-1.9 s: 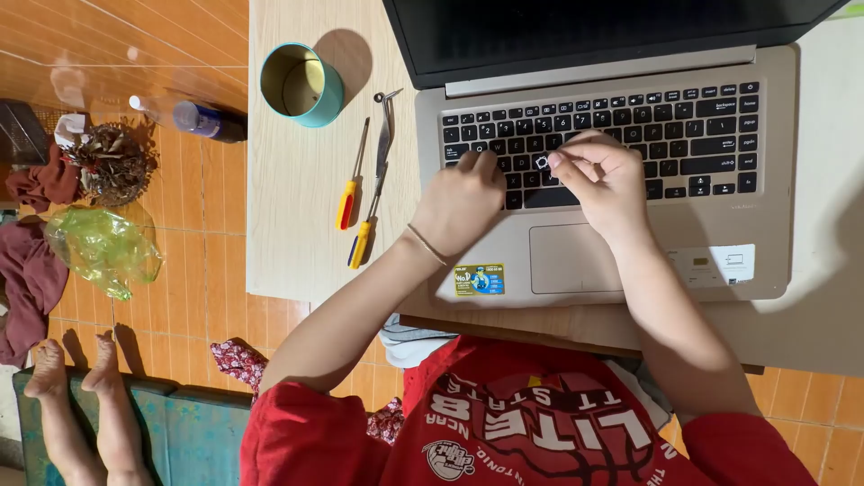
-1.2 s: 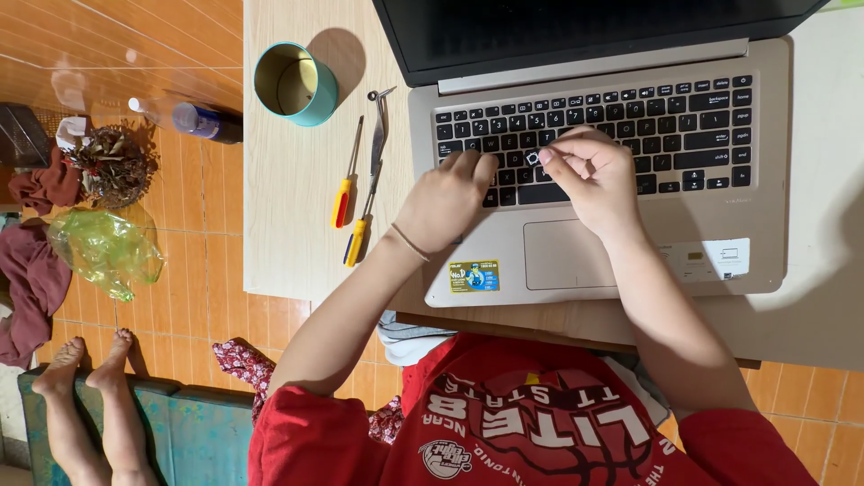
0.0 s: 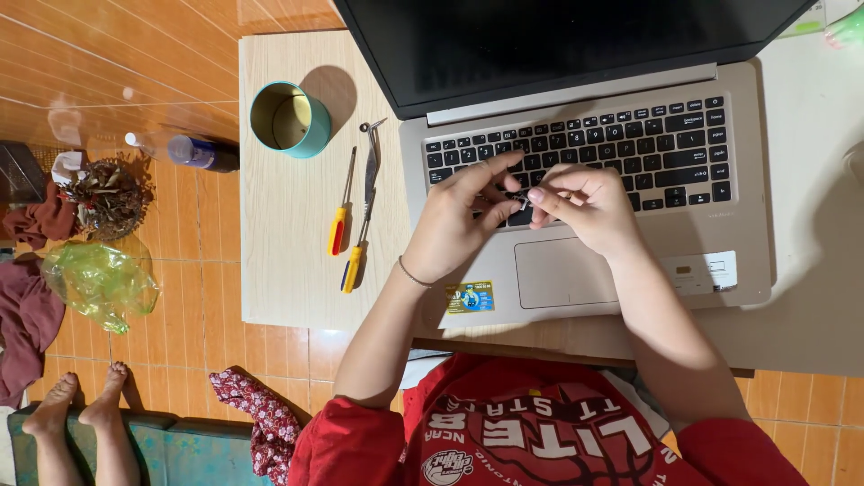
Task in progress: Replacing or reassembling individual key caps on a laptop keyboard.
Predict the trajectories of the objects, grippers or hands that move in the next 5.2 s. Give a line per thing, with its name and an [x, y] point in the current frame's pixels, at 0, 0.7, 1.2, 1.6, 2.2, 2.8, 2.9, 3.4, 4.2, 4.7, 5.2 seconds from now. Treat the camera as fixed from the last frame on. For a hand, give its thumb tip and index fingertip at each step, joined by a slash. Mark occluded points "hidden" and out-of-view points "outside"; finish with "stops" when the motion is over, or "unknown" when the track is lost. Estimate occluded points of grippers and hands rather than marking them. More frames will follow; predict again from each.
black key cap: [514, 196] [523, 203] [524, 203] [525, 203] [525, 202] [526, 190] [522, 191] [516, 200] [509, 212] [513, 217] [478, 190]
left hand: [516, 207]/[520, 155] [518, 208]/[516, 203] [523, 212]/[525, 196] [512, 211]/[522, 197] [512, 208]/[518, 201] [520, 204]/[520, 190] [518, 206]/[520, 191] [507, 217]/[512, 193] [500, 215]/[502, 205] [495, 217]/[509, 216] [477, 192]/[479, 181]
right hand: [534, 194]/[535, 204] [538, 206]/[529, 197] [537, 202]/[527, 196] [538, 207]/[530, 196] [538, 206]/[531, 194] [538, 197]/[537, 183] [535, 200]/[533, 187] [529, 207]/[527, 195] [530, 218]/[517, 204] [525, 216]/[523, 211] [534, 188]/[533, 171]

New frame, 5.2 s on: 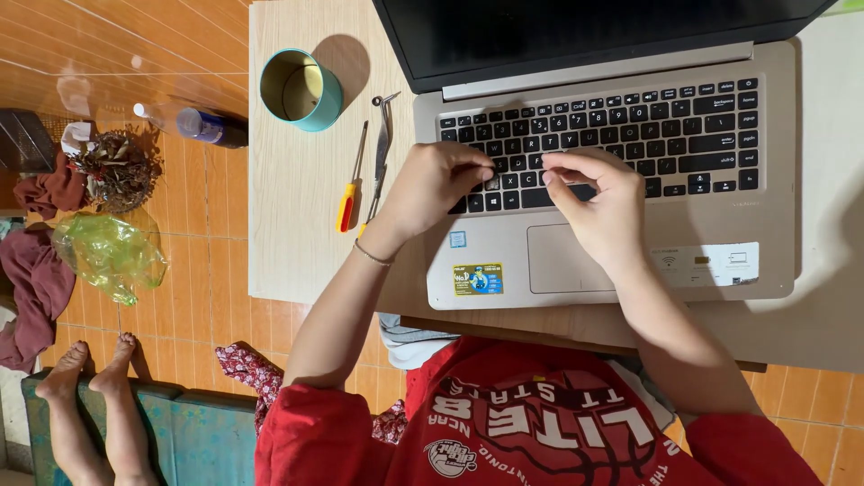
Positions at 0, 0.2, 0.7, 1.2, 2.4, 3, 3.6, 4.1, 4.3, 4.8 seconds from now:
black key cap: [489, 173] [495, 176] hidden hidden hidden hidden hidden hidden [501, 183] [507, 175]
left hand: [487, 175]/[490, 163] [490, 180]/[496, 168] [492, 184]/[496, 176] [493, 178]/[490, 175] [492, 224]/[491, 180] [498, 217]/[496, 188] [477, 236]/[487, 181] [486, 218]/[493, 184] [479, 212]/[495, 187] [494, 183]/[497, 172]
right hand: [548, 173]/[547, 155] [544, 178]/[541, 159] [543, 179]/[539, 163] [541, 178]/[538, 161] [515, 221]/[507, 183] [512, 231]/[516, 203] [522, 215]/[511, 186] [520, 223]/[513, 193] [529, 211]/[513, 188] [536, 196]/[519, 177]

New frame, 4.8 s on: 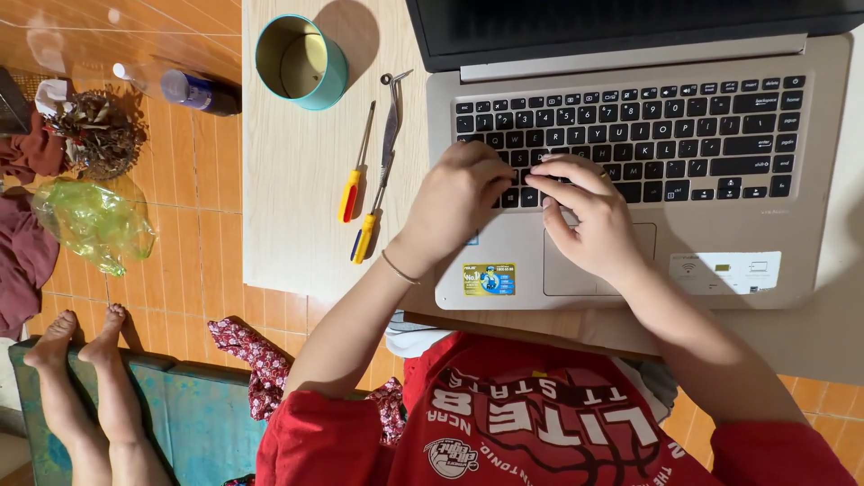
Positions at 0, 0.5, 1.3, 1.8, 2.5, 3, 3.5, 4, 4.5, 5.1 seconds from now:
black key cap: [517, 177] [498, 176] [470, 176] [471, 177] [472, 176] [502, 177] [510, 181] [511, 180] hidden hidden
left hand: [504, 186]/[507, 174] [490, 158]/[494, 146] [461, 178]/[463, 168] [463, 178]/[462, 172] [466, 179]/[467, 173] [486, 176]/[489, 166] [498, 184]/[501, 175] [497, 182]/[500, 175] [499, 174]/[490, 159] [496, 178]/[487, 170]
right hand: [547, 200]/[530, 180] [528, 211]/[516, 182] [516, 193]/[511, 176] [503, 187]/[510, 184] [534, 199]/[504, 185] [534, 205]/[507, 192] [538, 203]/[521, 187] [537, 203]/[521, 187] [525, 222]/[518, 190] [515, 234]/[512, 187]

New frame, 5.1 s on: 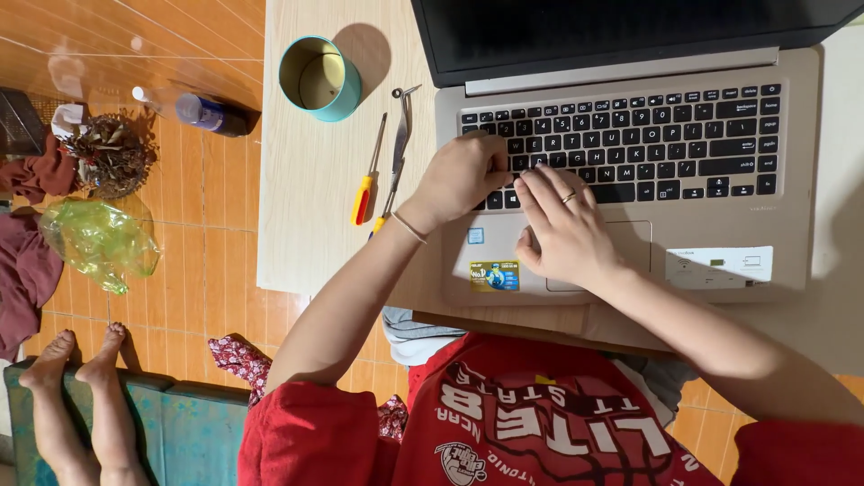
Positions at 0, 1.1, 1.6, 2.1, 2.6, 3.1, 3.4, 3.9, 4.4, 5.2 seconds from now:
yellow and red screwdriver: [369, 182] [373, 182] [367, 189] [457, 176] [480, 166] [416, 165] stops
left hand: [506, 177]/[497, 170] [371, 202]/[361, 196] [369, 200]/[371, 182] [480, 136]/[482, 189] [505, 140]/[501, 190] [439, 129]/[448, 168] [432, 127]/[444, 166] [435, 125]/[447, 165] [427, 156]/[410, 104] [506, 211]/[518, 195]
right hand: [525, 231]/[522, 185] [510, 214]/[521, 186] [523, 222]/[517, 193] [523, 223]/[515, 193] [522, 218]/[519, 195] [521, 209]/[516, 182] [513, 195]/[511, 183] [519, 176]/[522, 171] [561, 152]/[553, 154] [565, 166]/[554, 165]

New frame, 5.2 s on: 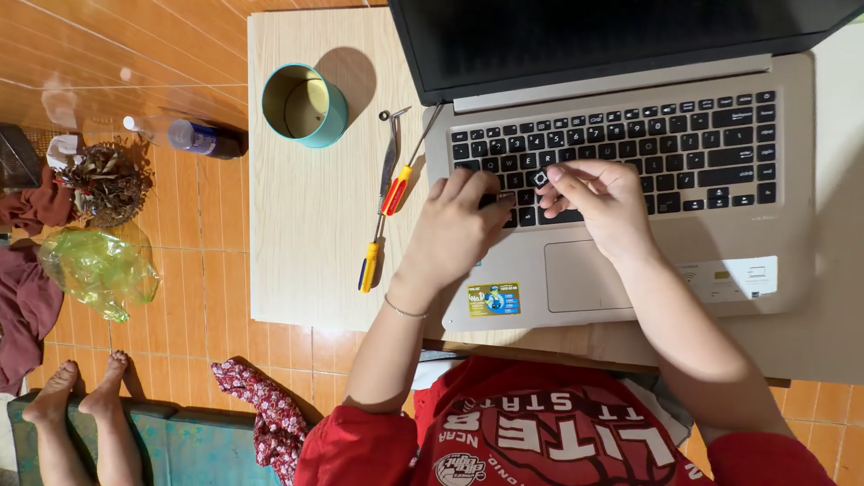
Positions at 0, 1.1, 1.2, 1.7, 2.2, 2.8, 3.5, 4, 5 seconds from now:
left hand: [502, 221]/[513, 205] [504, 218]/[516, 200] [509, 204]/[522, 192] [502, 208]/[498, 211] [501, 211]/[511, 203] [498, 199]/[514, 196] [506, 201]/[515, 197] [509, 200]/[504, 198] [514, 200]/[501, 188]

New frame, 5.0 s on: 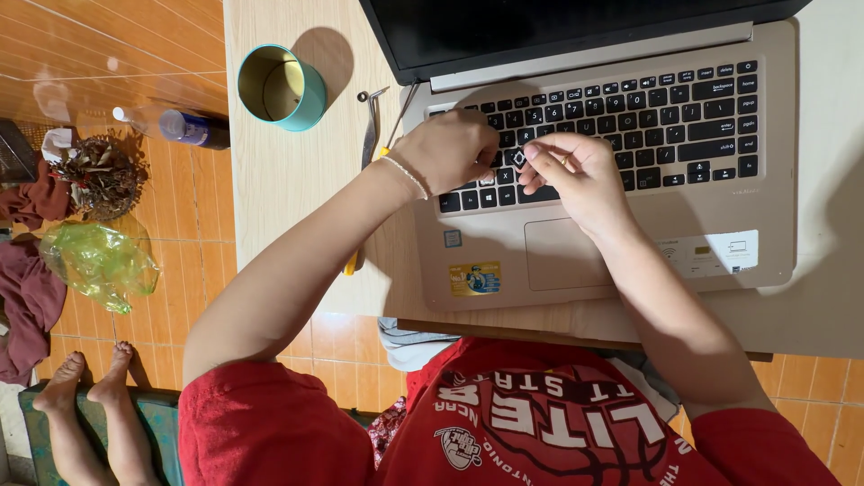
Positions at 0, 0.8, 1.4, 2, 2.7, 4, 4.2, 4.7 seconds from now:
white plastic key hinge clip: [518, 158] [517, 162] [511, 175] [510, 173] [517, 168] [527, 156] stops
left hand: [490, 179]/[477, 167] [467, 214]/[488, 185] [470, 214]/[482, 179] [468, 208]/[484, 173] [469, 208]/[483, 174] [480, 197]/[486, 174] [475, 193]/[482, 182] [375, 181]/[367, 144]
right hand: [530, 151]/[523, 152] [529, 156]/[521, 156] [517, 163]/[518, 168] [517, 161]/[517, 168] [524, 155]/[522, 161] [534, 147]/[528, 152] stops

